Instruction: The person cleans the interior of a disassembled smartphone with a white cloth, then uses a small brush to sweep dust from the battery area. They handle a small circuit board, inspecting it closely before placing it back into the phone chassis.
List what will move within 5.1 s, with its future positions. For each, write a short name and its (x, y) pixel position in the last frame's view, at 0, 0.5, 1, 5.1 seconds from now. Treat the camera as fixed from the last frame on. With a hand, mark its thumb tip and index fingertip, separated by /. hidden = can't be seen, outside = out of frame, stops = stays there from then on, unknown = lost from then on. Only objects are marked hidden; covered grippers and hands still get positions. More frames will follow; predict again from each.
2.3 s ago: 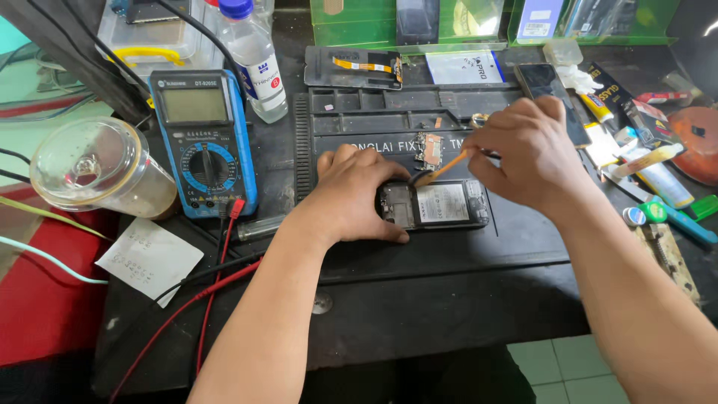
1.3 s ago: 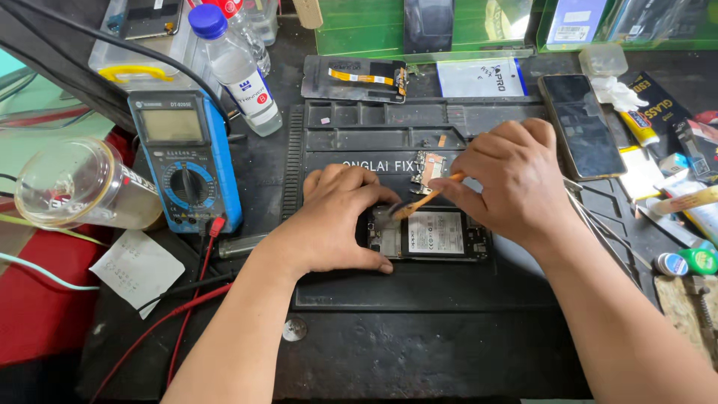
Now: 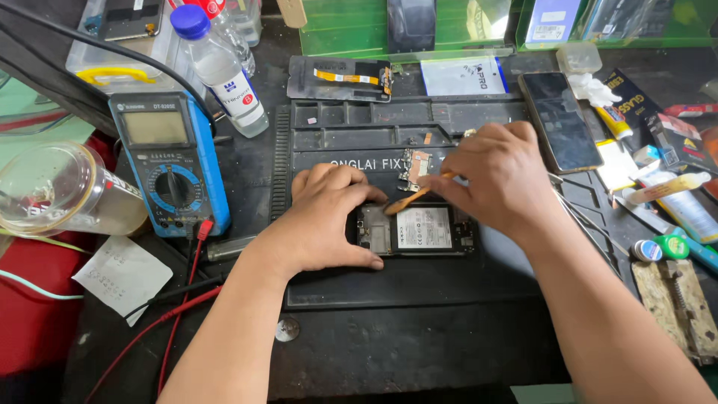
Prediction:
orange toothbrush: (426, 190) (421, 200) (429, 189) (543, 240)
left hand: (382, 279)/(386, 212) (381, 278)/(388, 212) (379, 273)/(384, 209) outside
right hand: (422, 191)/(451, 193) (423, 193)/(457, 200) (431, 183)/(462, 194) (533, 180)/(562, 183)

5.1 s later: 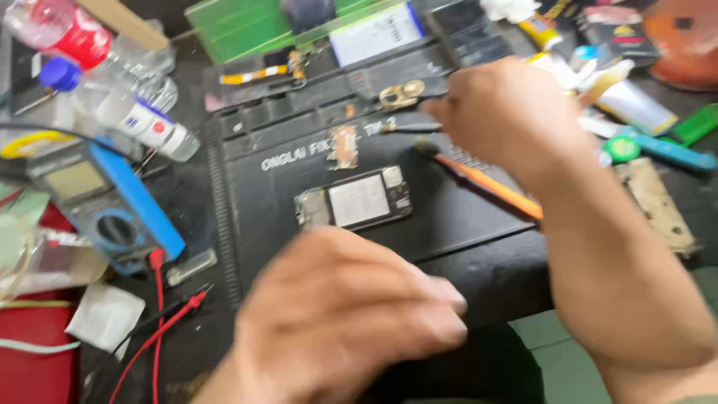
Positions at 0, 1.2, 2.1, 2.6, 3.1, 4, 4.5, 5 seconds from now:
opened smartphone chassis with battery: (353, 202) (304, 211) (224, 200) (222, 202) (240, 207) (305, 221) (310, 225) (310, 225)
small circuit board with copper shield: (343, 147) (343, 147) (343, 147) (343, 147) (343, 157) (350, 122) (270, 131) (266, 140)
left hand: (385, 371)/(441, 356) (294, 257)/(284, 195) (164, 182)/(254, 148) (163, 154)/(230, 154) (212, 162)/(227, 162) (261, 178)/(262, 192) (263, 168)/(268, 160) (233, 157)/(241, 160)
right hand: (453, 125)/(486, 118) (359, 247)/(331, 183) (341, 178)/(341, 143) (341, 130)/(343, 113) (337, 189)/(327, 136) (332, 164)/(332, 91) (253, 170)/(220, 108) (318, 130)/(333, 118)

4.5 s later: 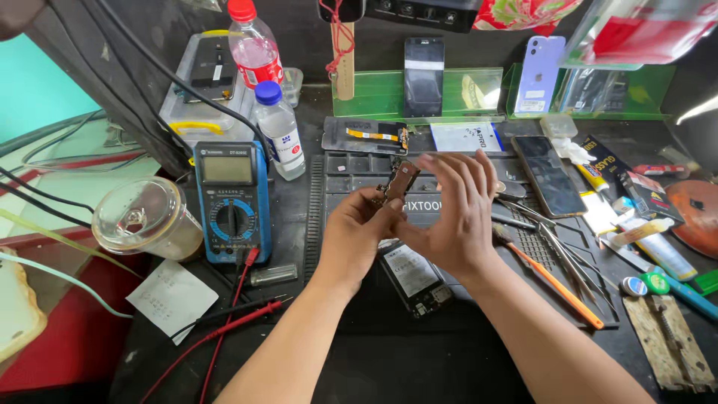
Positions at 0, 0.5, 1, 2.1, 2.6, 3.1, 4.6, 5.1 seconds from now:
small circuit board with copper shield: (399, 183) (385, 185) (396, 160) (410, 204) (395, 189) (412, 200) (422, 214) (429, 214)
small black camera module: hidden hidden hidden hidden hidden hidden (468, 194) (441, 207)
left hand: (399, 210)/(399, 205) (378, 193)/(374, 197) (392, 166)/(384, 161) (403, 194)/(413, 204) (383, 182)/(395, 187) (399, 192)/(414, 194) (418, 218)/(423, 194) (428, 223)/(431, 208)
right hand: (401, 210)/(423, 161) (422, 193)/(437, 188) (433, 192)/(440, 193) (443, 229)/(443, 232) unknown

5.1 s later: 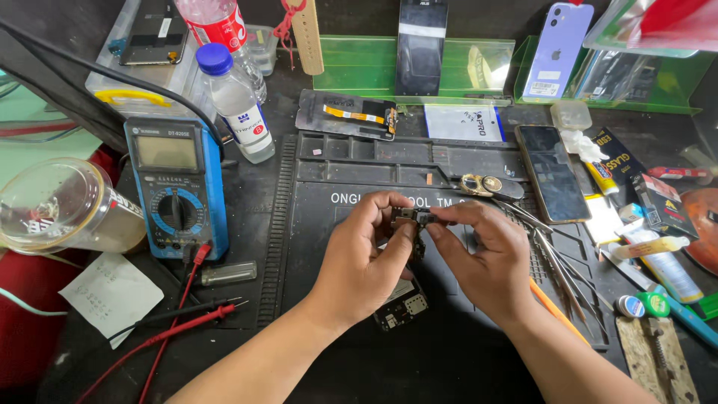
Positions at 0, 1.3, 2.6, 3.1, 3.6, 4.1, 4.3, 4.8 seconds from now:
left hand: (406, 236)/(411, 217) (415, 232)/(416, 223) (417, 236)/(421, 222) (416, 237)/(420, 228) (421, 232)/(422, 219) (411, 228)/(422, 208) (411, 232)/(422, 213) (414, 232)/(422, 214)
right hand: (433, 231)/(438, 220) (439, 232)/(436, 218) (444, 232)/(442, 233) stops

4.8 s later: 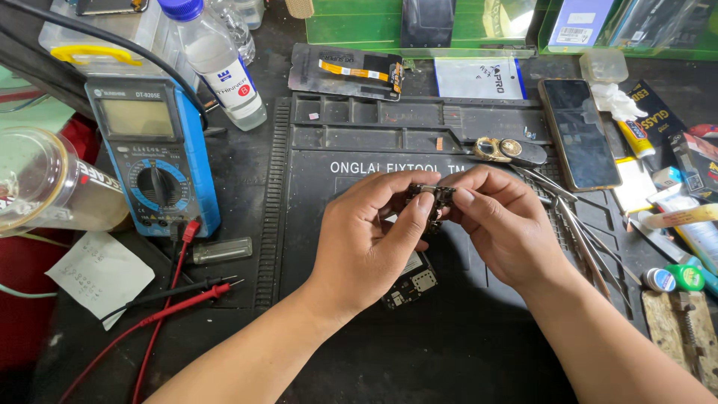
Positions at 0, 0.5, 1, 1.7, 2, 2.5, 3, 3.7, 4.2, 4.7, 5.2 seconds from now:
small circuit board with copper shield: (429, 205) (427, 203) (423, 204) (421, 203) (422, 204) (419, 204) (420, 203) (417, 203) (424, 201) (406, 199) (427, 190)
small black camera module: (445, 194) (445, 193) (444, 197) (442, 195) (442, 195) (441, 197) (439, 189) (433, 188) (437, 182) (412, 175) (412, 168)
left hand: (424, 202)/(434, 180) (426, 207)/(434, 173) (431, 210)/(436, 199) (429, 209)/(435, 201) (432, 210)/(435, 201) (424, 208)/(434, 203) (425, 203)/(431, 191) (421, 200)/(427, 194) (423, 200)/(428, 185) (401, 192)/(402, 180) (412, 191)/(410, 189)
right hand: (460, 199)/(452, 202) (460, 199)/(451, 202) (456, 204)/(448, 209) (448, 217)/(453, 198) (446, 225)/(450, 197) (444, 230)/(444, 200) (447, 213)/(449, 197) (469, 222)/(452, 190) (451, 215)/(449, 192) (428, 243)/(430, 185) (438, 214)/(443, 207)

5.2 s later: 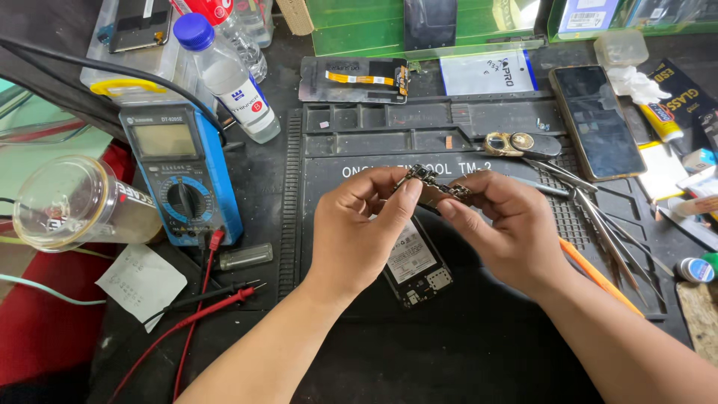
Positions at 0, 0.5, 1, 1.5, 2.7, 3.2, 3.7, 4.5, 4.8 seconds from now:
small circuit board with copper shield: (433, 191) (437, 184) (369, 129) (361, 141) (394, 141) (383, 169) (393, 172) (415, 161) (417, 170)
tiny black phone component: hidden hidden hidden hidden hidden hidden (468, 175) (492, 176) (474, 187)
left hand: (416, 193)/(416, 191) (408, 192)/(411, 154) (350, 153)/(341, 132) (353, 163)/(340, 132) (372, 156)/(334, 112) (373, 160)/(348, 128) (379, 162)/(352, 128) (417, 183)/(414, 155) (417, 192)/(418, 162)
right hand: (446, 214)/(451, 207) (466, 197)/(456, 189) (474, 176)/(467, 167) (432, 166)/(453, 139) (422, 176)/(445, 148) (440, 169)/(453, 143) (467, 193)/(477, 161) (485, 194)/(498, 174) (471, 203)/(488, 185)

